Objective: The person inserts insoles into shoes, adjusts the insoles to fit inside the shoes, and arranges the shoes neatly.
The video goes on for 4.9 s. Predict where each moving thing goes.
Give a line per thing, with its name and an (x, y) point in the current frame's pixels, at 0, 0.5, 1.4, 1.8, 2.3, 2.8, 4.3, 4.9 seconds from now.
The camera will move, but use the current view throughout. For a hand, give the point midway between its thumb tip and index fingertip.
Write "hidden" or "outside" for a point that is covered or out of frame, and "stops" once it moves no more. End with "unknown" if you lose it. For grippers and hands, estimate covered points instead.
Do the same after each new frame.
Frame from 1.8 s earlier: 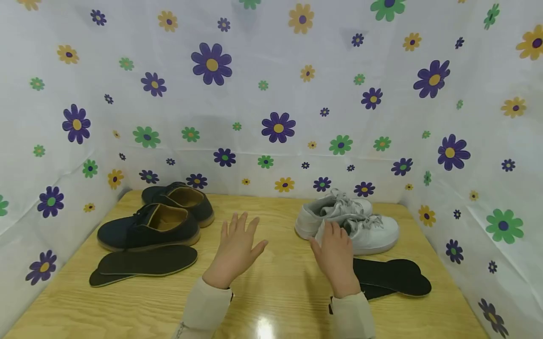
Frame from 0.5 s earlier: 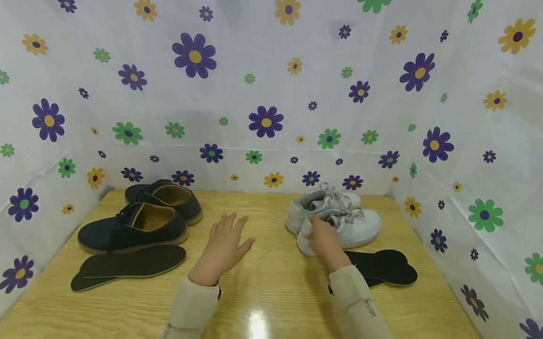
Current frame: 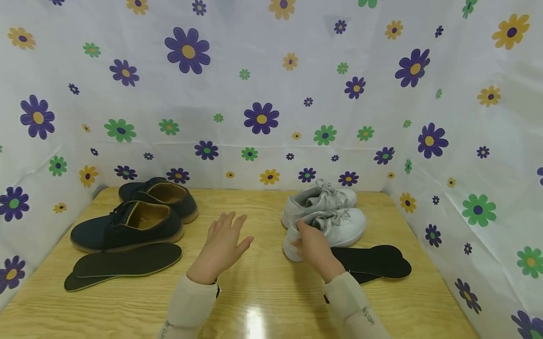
white sneaker: (329, 232) (316, 240) (313, 243) (315, 244) (315, 249) (317, 254) (314, 267) (315, 265)
left hand: (243, 224) (247, 230) (274, 238) (277, 242) (283, 254) (290, 263) (304, 292) (306, 291)
right hand: (284, 232) (277, 250) (306, 237) (308, 240) (310, 245) (316, 244) (316, 254) (332, 244)

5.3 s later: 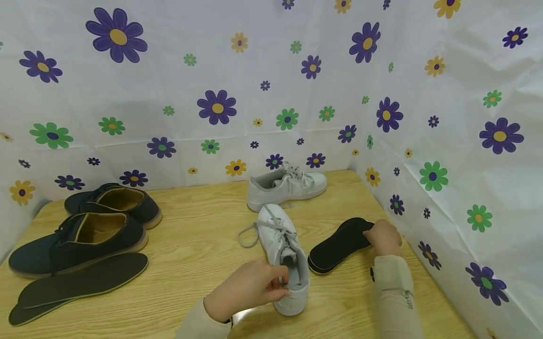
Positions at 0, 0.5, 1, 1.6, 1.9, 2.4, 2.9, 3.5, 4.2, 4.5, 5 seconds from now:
white sneaker: (283, 255) (283, 256) (282, 256) (284, 255) (282, 254) (282, 255) (281, 255) (281, 254) (278, 246) (268, 281) (268, 281)
black insole with white underside: (344, 235) (344, 235) (344, 235) (344, 235) (344, 235) (344, 235) (335, 248) (339, 241) (342, 212) (322, 209) (271, 242)
black insole with white underside: (342, 247) (341, 246) (341, 240) (331, 220) (330, 223) (337, 222) stops
left hand: (277, 283) (277, 283) (277, 283) (277, 283) (278, 282) (279, 282) (279, 285) (278, 285) (272, 272) (262, 256) (257, 232)
right hand: (356, 229) (354, 234) (354, 224) (343, 209) (343, 214) (352, 230) (349, 229) (354, 226) (360, 189) (344, 180) (284, 198)

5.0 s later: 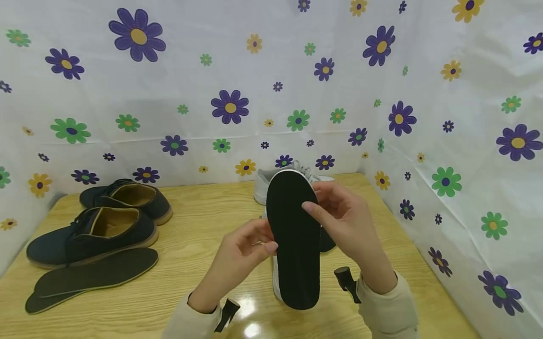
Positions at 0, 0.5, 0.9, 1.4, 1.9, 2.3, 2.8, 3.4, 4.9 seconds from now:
white sneaker: (277, 278) (277, 278) (277, 278) (277, 278) (277, 278) (295, 250) stops
black insole with white underside: (296, 238) (272, 236) (264, 216) (273, 225) (293, 219) (326, 239) (342, 258) (356, 281) (302, 254)
left hand: (269, 231) (252, 222) (242, 212) (250, 217) (260, 221) (276, 239) (281, 237) (287, 230) (281, 229)
right hand: (297, 198) (267, 204) (262, 217) (265, 218) (280, 215) (304, 220) (315, 237) (321, 261) (280, 242)

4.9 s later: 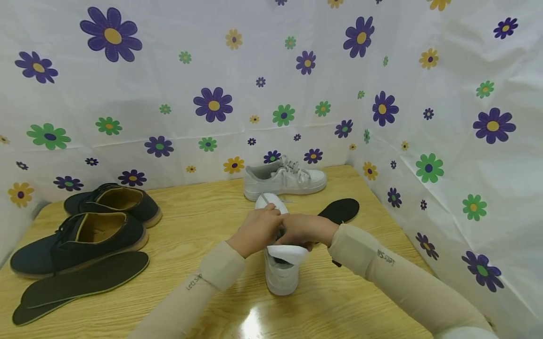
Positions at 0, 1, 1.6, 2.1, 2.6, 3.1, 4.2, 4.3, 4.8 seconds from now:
black insole with white underside: (287, 248) (285, 268) (291, 274) (289, 264) (283, 259) (275, 252) hidden hidden (277, 259)
right hand: (268, 238) (267, 247) (269, 259) (274, 250) (271, 242) (266, 256) (261, 243) (262, 246) (266, 253)

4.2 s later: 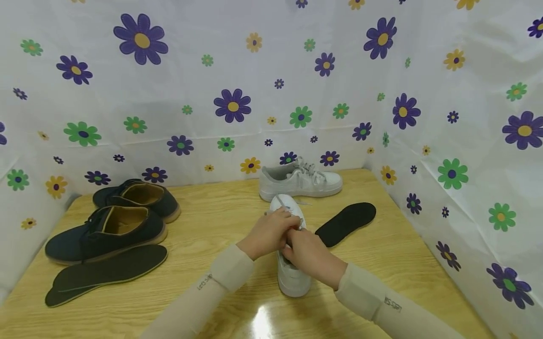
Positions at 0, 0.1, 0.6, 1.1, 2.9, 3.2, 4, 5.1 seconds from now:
white sneaker: (291, 246) (292, 246) (291, 246) (291, 246) (291, 244) (292, 244) (299, 242) (310, 241)
black insole with white underside: hidden hidden (291, 259) hidden (291, 256) (296, 252) (304, 251) (315, 250)
left hand: (284, 228) (285, 228) (286, 226) (286, 228) (286, 226) (273, 223) (285, 231) (293, 227)
right hand: (276, 242) (276, 245) (281, 253) (285, 254) (288, 251) (296, 233) (302, 236) (313, 233)

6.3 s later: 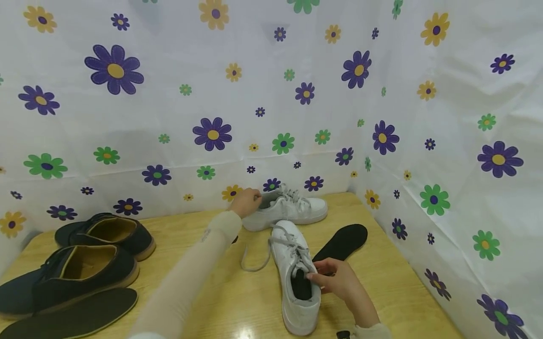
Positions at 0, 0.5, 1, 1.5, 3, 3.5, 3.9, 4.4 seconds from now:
white sneaker: (284, 209) (276, 211) (250, 221) (234, 234) (244, 264) (249, 272) (251, 275) (250, 276)
left hand: (253, 196) (241, 207) (216, 218) (208, 231) (230, 268) (234, 273) stops
right hand: (299, 264) (298, 265) (298, 266) (298, 266) (298, 264) (291, 259) (300, 255) (326, 255)

